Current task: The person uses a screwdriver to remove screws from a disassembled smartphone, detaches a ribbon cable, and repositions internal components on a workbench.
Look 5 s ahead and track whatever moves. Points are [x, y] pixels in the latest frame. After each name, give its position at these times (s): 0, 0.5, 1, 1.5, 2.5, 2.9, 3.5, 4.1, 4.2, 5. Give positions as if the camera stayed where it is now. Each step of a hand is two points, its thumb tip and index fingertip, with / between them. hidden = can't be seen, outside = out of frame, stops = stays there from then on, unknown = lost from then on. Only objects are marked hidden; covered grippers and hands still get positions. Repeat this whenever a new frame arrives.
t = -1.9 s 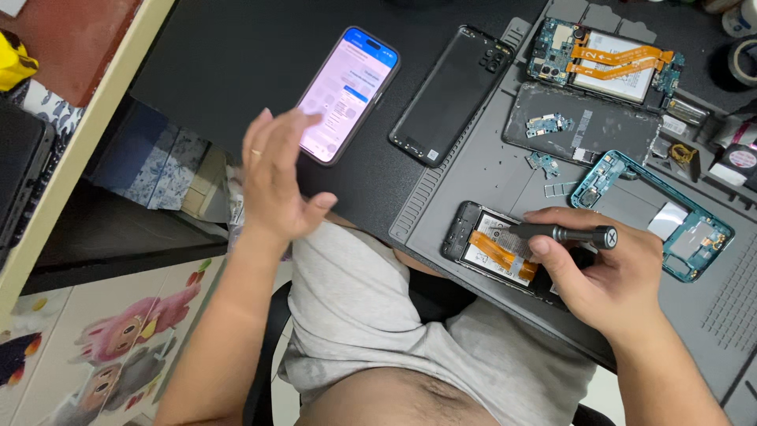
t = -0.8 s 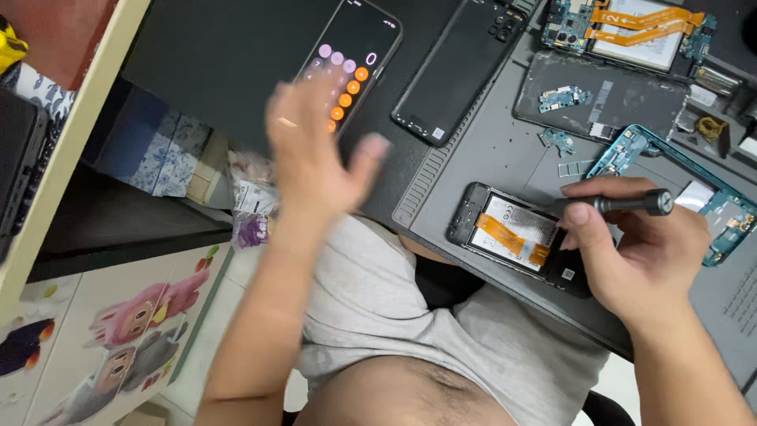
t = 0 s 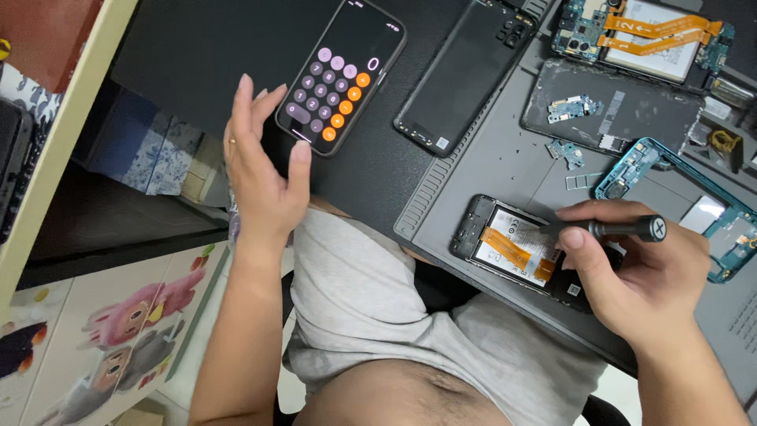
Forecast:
dark precision screwdriver: [603, 228] [554, 231] [550, 226] [514, 234] outside outside outside outside [748, 219] [590, 156]
opened black smartphone with orange ribbon cable: [526, 252] [526, 252] [526, 252] [526, 252] [526, 252] [526, 251] [578, 258] [544, 264] stops
left hand: [304, 141]/[245, 83] [446, 203]/[459, 178] [434, 200]/[458, 180] [433, 208]/[451, 186] [497, 241]/[512, 217] [551, 295]/[581, 223] [613, 280]/[610, 214] [517, 247]/[477, 217] [503, 222]/[481, 205] [473, 187]/[475, 193]
right hand: [573, 224]/[572, 222] [534, 235]/[531, 215] [525, 234]/[523, 215] [499, 249]/[509, 214] outside outside outside outside [706, 232]/[706, 215] [564, 155]/[564, 145]

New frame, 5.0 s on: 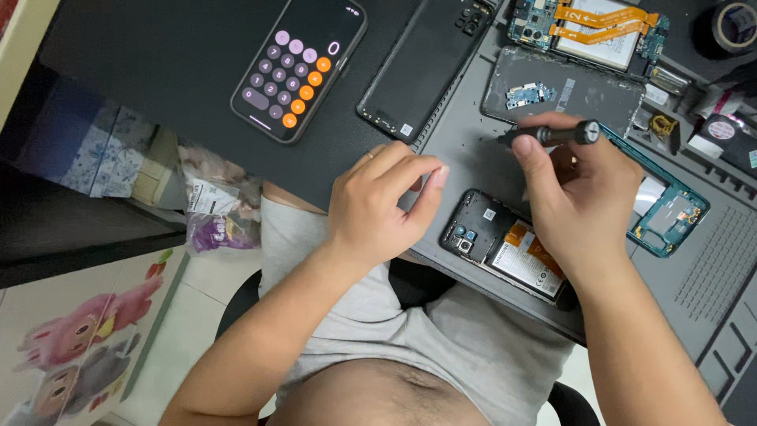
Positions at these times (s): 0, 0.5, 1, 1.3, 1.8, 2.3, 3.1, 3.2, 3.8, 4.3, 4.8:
dark precision screwdriver: [546, 136] [532, 147] [522, 147] [537, 149] [541, 159] [535, 157] [535, 155] [536, 155] [520, 174] [532, 162] [526, 158]
left hand: [438, 168]/[440, 174] [452, 168]/[451, 164] [447, 168]/[449, 158] [454, 174]/[451, 153] [461, 181]/[454, 160] [453, 174]/[452, 160] [453, 175]/[451, 161] [453, 175]/[451, 161] [457, 182]/[459, 174] [460, 182]/[457, 171] [458, 181]/[454, 166]
right hand: [524, 136]/[523, 127] [513, 153]/[512, 138] [510, 152]/[508, 136] [521, 150]/[521, 139] [519, 155]/[519, 149] [516, 158]/[519, 149] [515, 157]/[517, 148] [514, 158]/[517, 148] [498, 179]/[501, 167] [511, 165]/[512, 156] [504, 163]/[505, 153]

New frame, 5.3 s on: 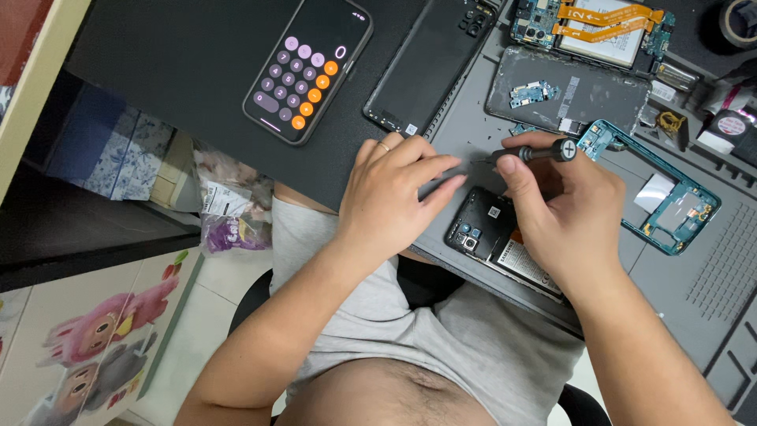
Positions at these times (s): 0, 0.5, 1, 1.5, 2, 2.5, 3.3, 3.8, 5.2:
dark precision screwdriver: [529, 154] [522, 162] [520, 159] [520, 159] [516, 167] [521, 171] [524, 175] [530, 175] [683, 331]
left hand: [461, 178]/[459, 164] [461, 180]/[458, 166] [462, 183]/[459, 166] [461, 182]/[459, 165] [460, 181]/[458, 169] [458, 180]/[457, 176] [465, 183]/[457, 180] [459, 186]/[455, 183] [557, 327]/[564, 289]
right hand: [507, 158]/[507, 148] [504, 164]/[506, 155] [500, 163]/[503, 157] [500, 164]/[500, 155] [499, 168]/[501, 162] [502, 171]/[503, 163] [498, 179]/[502, 170] [516, 181]/[512, 165] [675, 329]/[664, 314]

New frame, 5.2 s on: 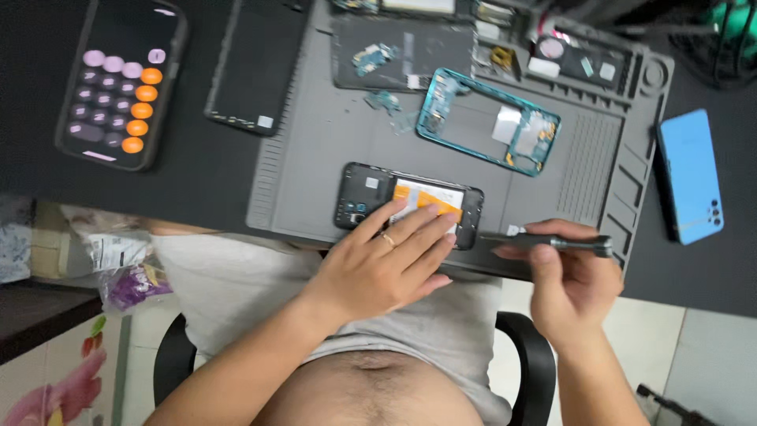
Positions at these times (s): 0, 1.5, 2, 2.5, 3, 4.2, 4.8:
dark precision screwdriver: [549, 243] [548, 226] [546, 219] [544, 217] [551, 227] [550, 223] [554, 233]
left hand: [452, 274]/[448, 238] [449, 263]/[451, 239] [449, 264]/[451, 238] [448, 264]/[451, 238] [449, 263]/[451, 238] [449, 262]/[449, 239] [452, 241]/[446, 230]
right hand: [541, 243]/[535, 232] [534, 223]/[533, 214] [535, 215]/[535, 207] [534, 214]/[532, 208] [537, 220]/[535, 214] [539, 219]/[534, 215] [541, 228]/[535, 223]

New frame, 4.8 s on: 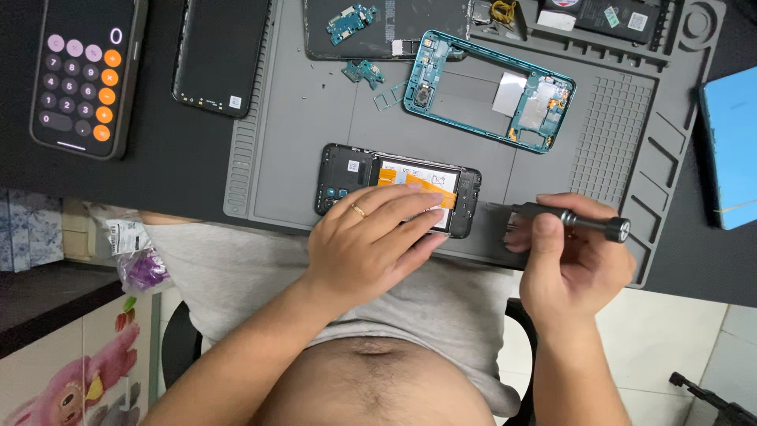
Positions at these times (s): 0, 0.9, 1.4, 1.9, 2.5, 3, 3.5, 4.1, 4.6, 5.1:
dark precision screwdriver: [564, 218] [563, 216] [558, 216] [560, 219] [547, 211] [553, 201] [552, 201] [557, 202] [550, 212] [546, 213]
right hand: [549, 212]/[543, 206] [553, 206]/[547, 207] [548, 207]/[543, 206] [550, 210]/[544, 209] [531, 205]/[532, 201] [538, 193]/[538, 191] [537, 193]/[537, 191] [541, 193]/[539, 190] [533, 205]/[534, 201] [530, 207]/[531, 203]

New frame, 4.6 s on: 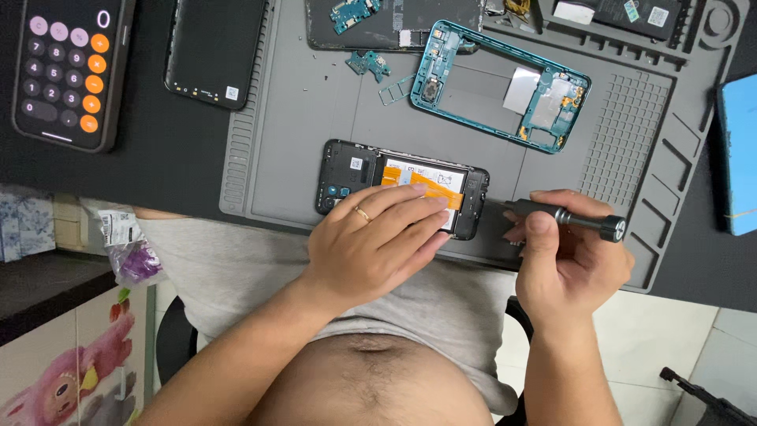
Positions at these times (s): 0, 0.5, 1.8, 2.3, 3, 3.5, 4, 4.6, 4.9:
dark precision screwdriver: [559, 217] [555, 217] [546, 220] [574, 220] [540, 221] [520, 214] [503, 212] [536, 224] [464, 208]
left hand: [446, 226]/[441, 215] [445, 227]/[442, 215] [445, 227]/[441, 215] [444, 227]/[440, 216] [308, 168]/[295, 122] [296, 162]/[293, 143] [294, 175]/[289, 162] [301, 169]/[299, 159] [292, 164]/[301, 154]
right hand: [542, 210]/[542, 204] [540, 211]/[539, 206] [527, 216]/[534, 205] [556, 212]/[553, 208] [520, 221]/[529, 209] [494, 209]/[526, 210] [512, 234]/[488, 194] [516, 232]/[521, 216] [439, 210]/[454, 197]

